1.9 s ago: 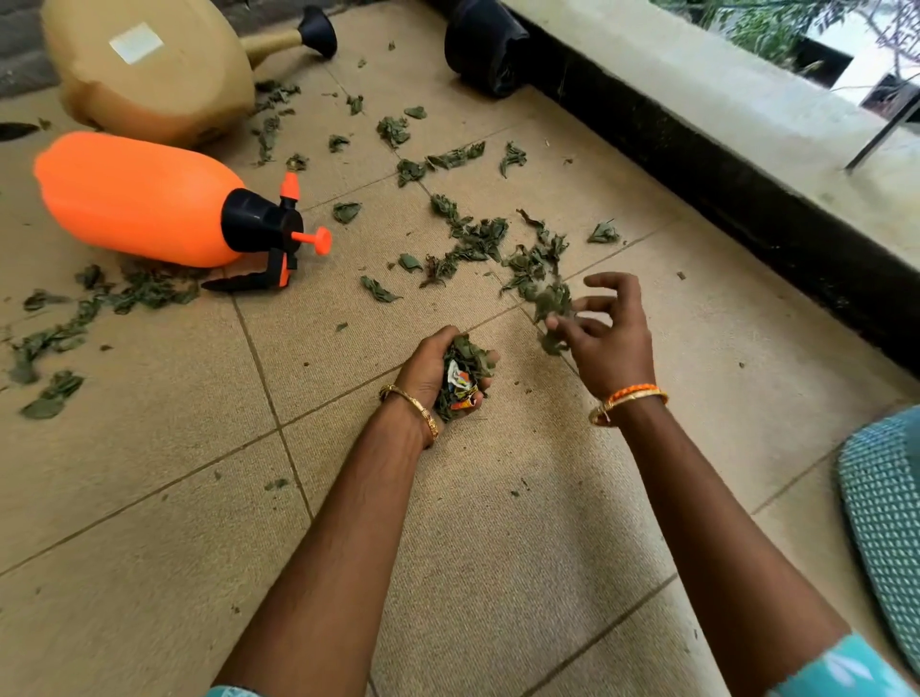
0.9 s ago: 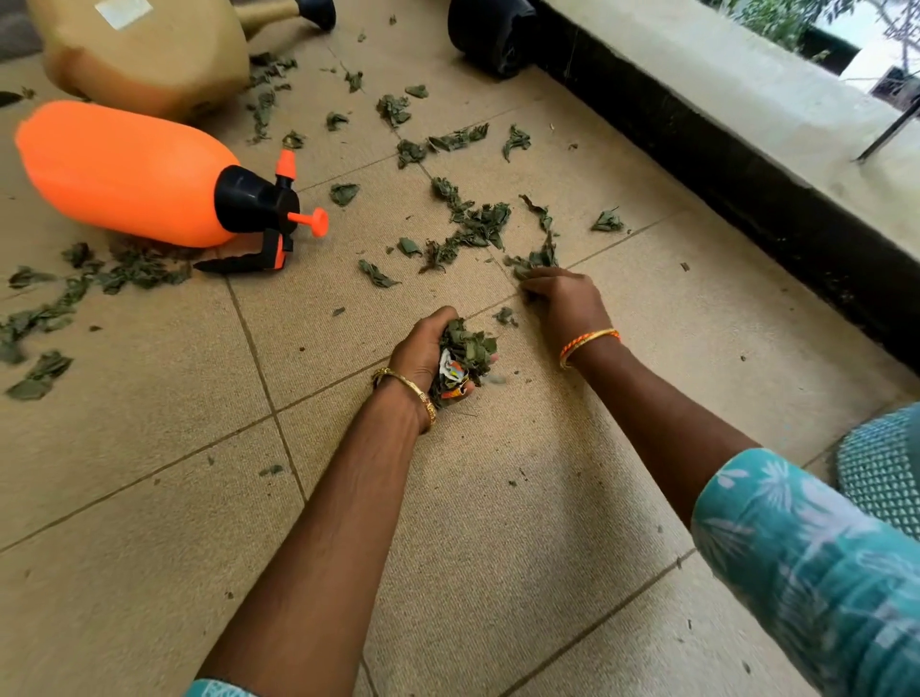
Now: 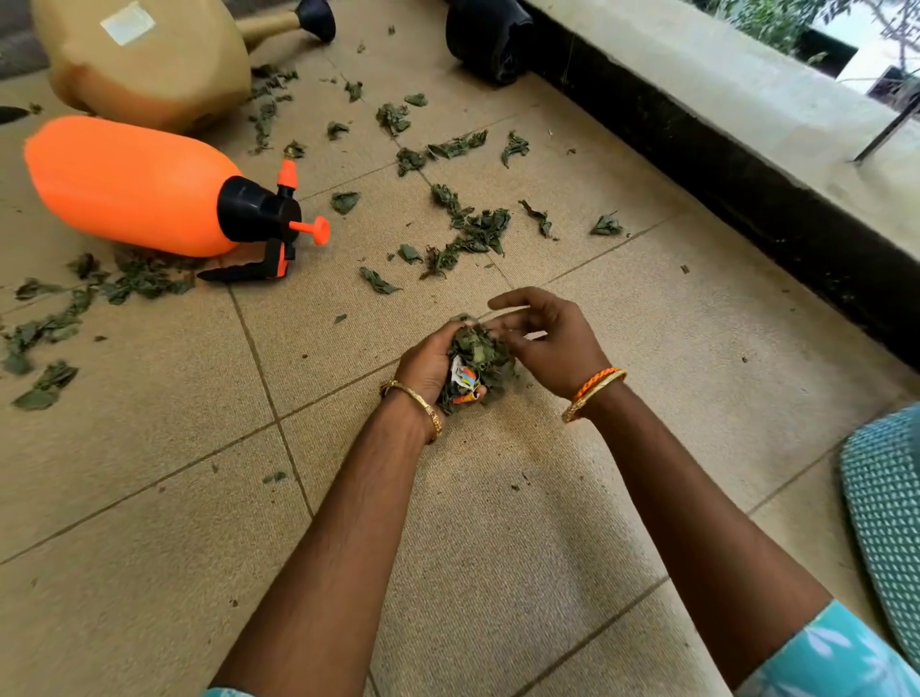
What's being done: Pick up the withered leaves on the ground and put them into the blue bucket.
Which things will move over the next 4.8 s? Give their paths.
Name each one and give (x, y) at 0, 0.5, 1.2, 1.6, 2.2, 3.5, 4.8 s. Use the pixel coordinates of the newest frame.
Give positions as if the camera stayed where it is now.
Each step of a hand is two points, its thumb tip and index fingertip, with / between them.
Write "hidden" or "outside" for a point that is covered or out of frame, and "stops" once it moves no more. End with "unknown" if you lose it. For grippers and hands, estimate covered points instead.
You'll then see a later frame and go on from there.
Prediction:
bunch of withered leaves with a colourful wrapper: (476, 365) (407, 367) (395, 401) (405, 414) (438, 368) (431, 356) hidden
thin curled withered leaf: (538, 218) (538, 218) (538, 218) (538, 218) (538, 218) (504, 237) hidden
left hand: (468, 320)/(485, 340) (388, 320)/(412, 333) (375, 358)/(405, 377) (411, 362)/(419, 382) (444, 325)/(452, 341) (418, 291)/(420, 304) unknown
right hand: (503, 328)/(496, 305) (495, 328)/(510, 274) (482, 410)/(463, 399) (446, 362)/(441, 346) (490, 308)/(489, 272) (515, 251)/(510, 242) unknown

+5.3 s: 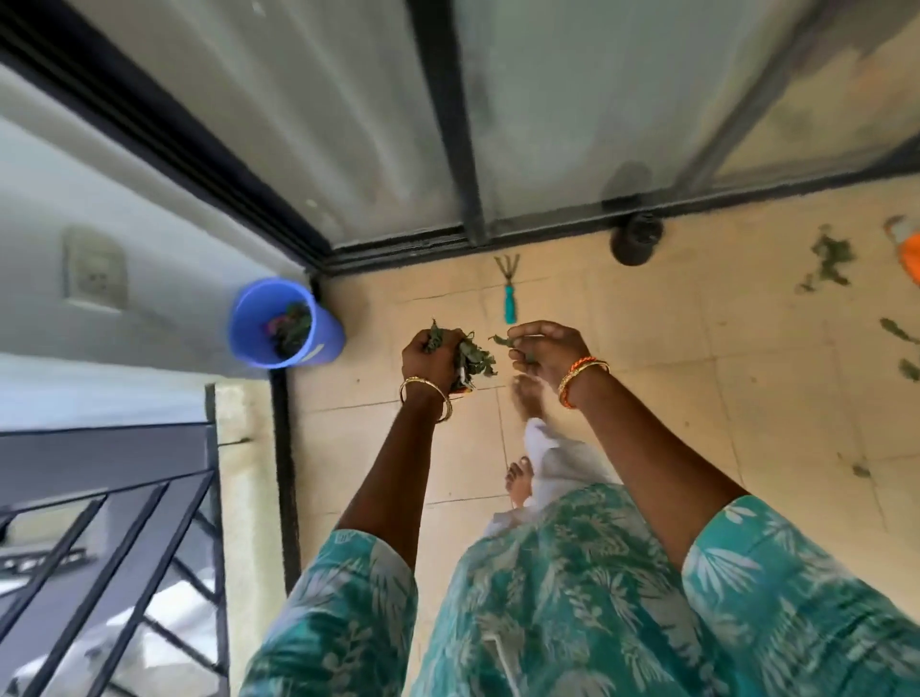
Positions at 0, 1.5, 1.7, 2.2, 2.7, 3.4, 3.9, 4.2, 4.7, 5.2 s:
bunch of withered leaves with a colourful wrapper: (469, 359) (285, 331) (285, 331) (285, 331) (285, 331) hidden hidden hidden hidden hidden
left hand: (458, 334)/(456, 337) (246, 334)/(254, 341) (247, 322)/(253, 329) (376, 301)/(373, 280) (622, 347)/(630, 309) (875, 310)/(888, 282) (820, 272)/(824, 252) (794, 272)/(797, 260) (806, 251)/(808, 251) (818, 265)/(811, 276)
right hand: (515, 351)/(511, 340) (277, 302)/(272, 304) (283, 297)/(281, 295) (443, 296)/(447, 289) (684, 378)/(713, 373) outside (855, 297)/(864, 287) (780, 296)/(797, 279) (799, 297)/(797, 285) (810, 296)/(810, 287)

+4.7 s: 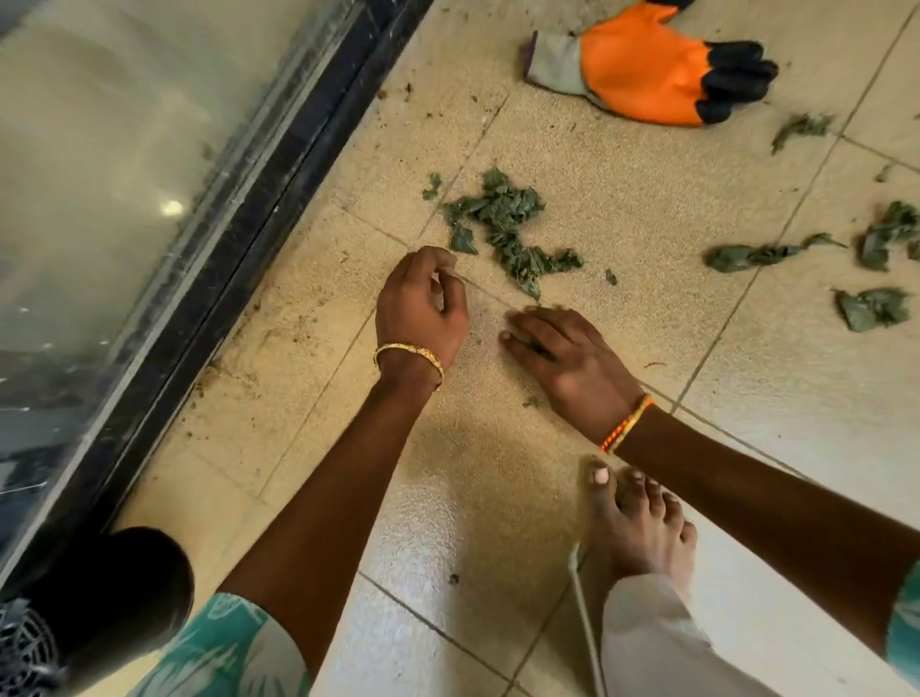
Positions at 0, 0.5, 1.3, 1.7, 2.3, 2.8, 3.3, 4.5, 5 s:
bunch of withered green leaves: (503, 223) (503, 223) (503, 223) (503, 223) (428, 335) (445, 303) (381, 326) (405, 326) (435, 326)
left hand: (445, 272)/(453, 264) (497, 278)/(511, 309) (441, 291)/(444, 315) (470, 294)/(500, 313) (415, 330)/(427, 322) (431, 279)/(459, 297) (369, 317)/(375, 304) (410, 292)/(403, 312) (441, 291)/(434, 315)
right hand: (537, 357)/(511, 331) (552, 345)/(531, 333) (533, 315)/(509, 300) (476, 339)/(463, 308) (520, 223)/(505, 205) (438, 316)/(437, 299) (421, 240)/(410, 180) (415, 286)/(416, 227) (571, 296)/(613, 245)

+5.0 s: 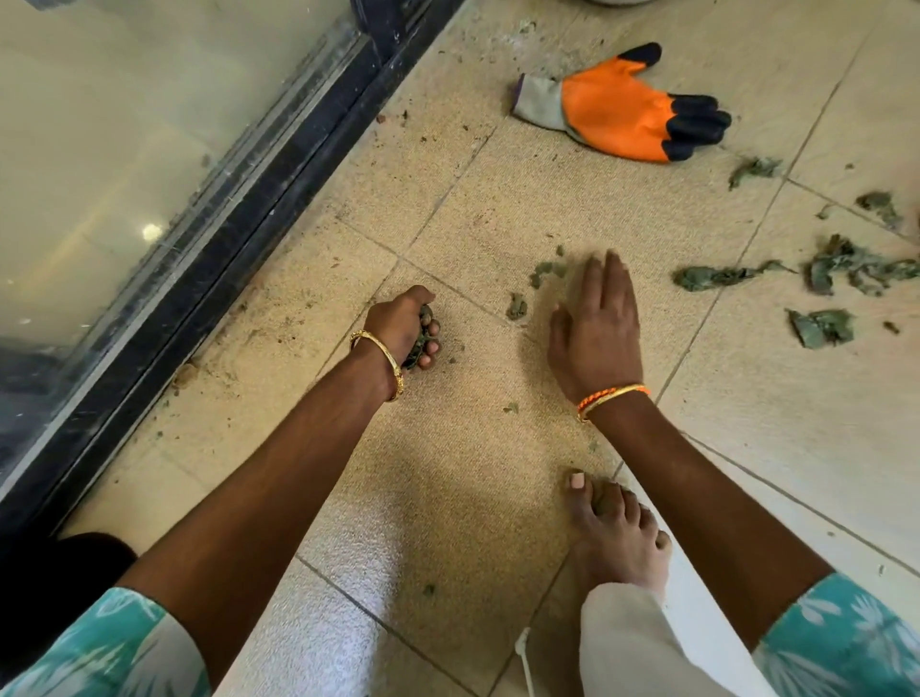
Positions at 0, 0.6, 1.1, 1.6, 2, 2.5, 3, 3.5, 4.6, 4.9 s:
bunch of withered green leaves: (421, 335) (444, 333) (529, 348) (602, 331) (629, 322) (688, 338) (710, 354) (804, 437) outside outside
left hand: (430, 298)/(422, 318) (457, 298)/(455, 315) (553, 294)/(557, 335) (642, 298)/(631, 311) (656, 290)/(665, 313) (717, 306)/(718, 326) (746, 334)/(753, 347) (861, 411)/(850, 433) outside outside
right hand: (553, 307)/(592, 262) (518, 361)/(509, 338) (574, 325)/(558, 312) (684, 291)/(739, 256) (711, 319)/(692, 306) (815, 337)/(827, 306) (790, 367)/(785, 351) outside outside outside

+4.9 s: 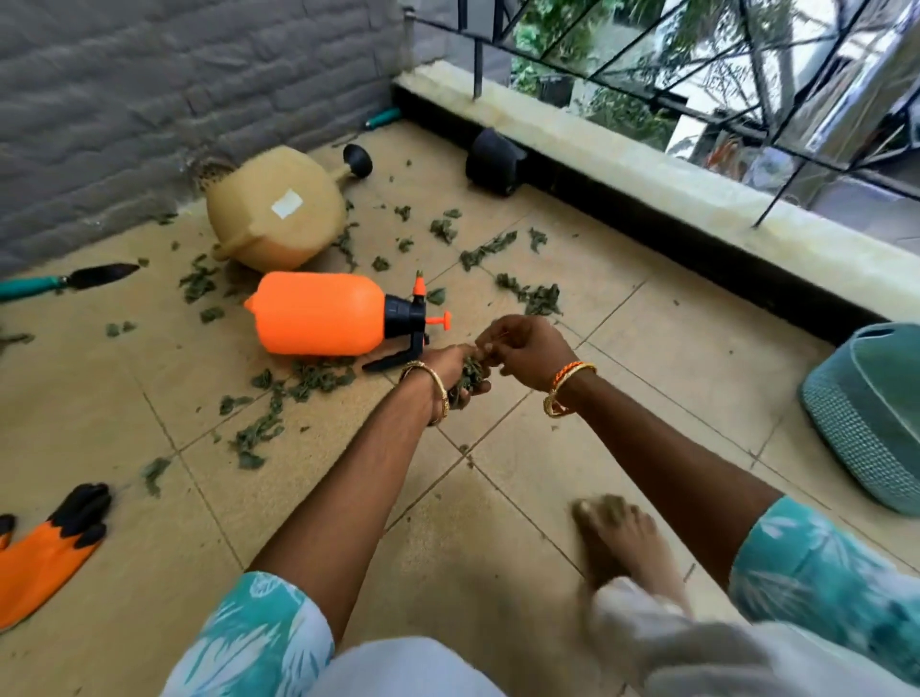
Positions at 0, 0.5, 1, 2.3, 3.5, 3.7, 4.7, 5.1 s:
bunch of withered green leaves: (466, 379) (442, 401) (433, 418) (438, 483) (460, 416) (472, 401) (499, 343) (515, 338)
left hand: (474, 352)/(485, 363) (441, 379)/(450, 391) (427, 394)/(442, 403) (429, 459)/(435, 463) (455, 395)/(460, 404) (469, 380)/(477, 387) (500, 316)/(499, 329) (508, 313)/(516, 316)
right hand: (491, 347)/(480, 343) (469, 366)/(482, 321) (481, 411)/(462, 398) (492, 474)/(480, 479) (493, 394)/(479, 386) (508, 367)/(498, 367) (526, 314)/(521, 301) (528, 309)/(530, 300)

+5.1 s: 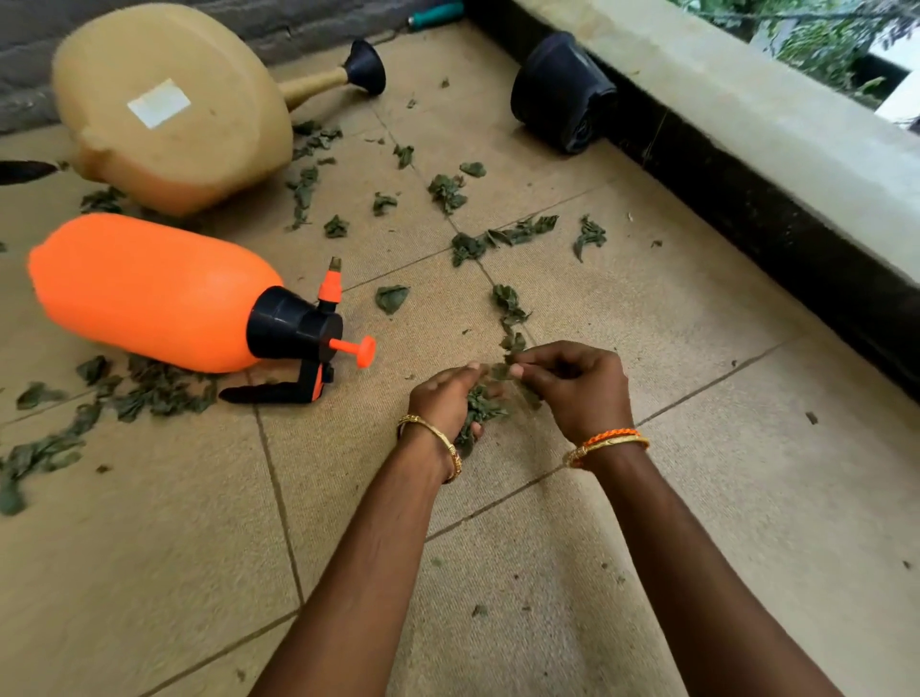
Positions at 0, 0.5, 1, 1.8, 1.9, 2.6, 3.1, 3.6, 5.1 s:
bunch of withered green leaves: (480, 410) (471, 397) (448, 389) (492, 353) (483, 345) (491, 324) (477, 295) (462, 311) (424, 382)
left hand: (481, 363)/(493, 371) (480, 355)/(485, 370) (446, 353)/(458, 370) (491, 313)/(500, 335) (481, 306)/(488, 328) (493, 290)/(506, 304) (473, 267)/(483, 278) (470, 275)/(471, 288) (436, 347)/(438, 350)
right hand: (510, 369)/(520, 354) (521, 325)/(522, 308) (524, 330)/(511, 317) (557, 259)/(573, 237) (560, 246)/(590, 214) (533, 279)/(523, 268) (504, 246)/(507, 237) (501, 244)/(493, 234) (448, 269)/(435, 267)

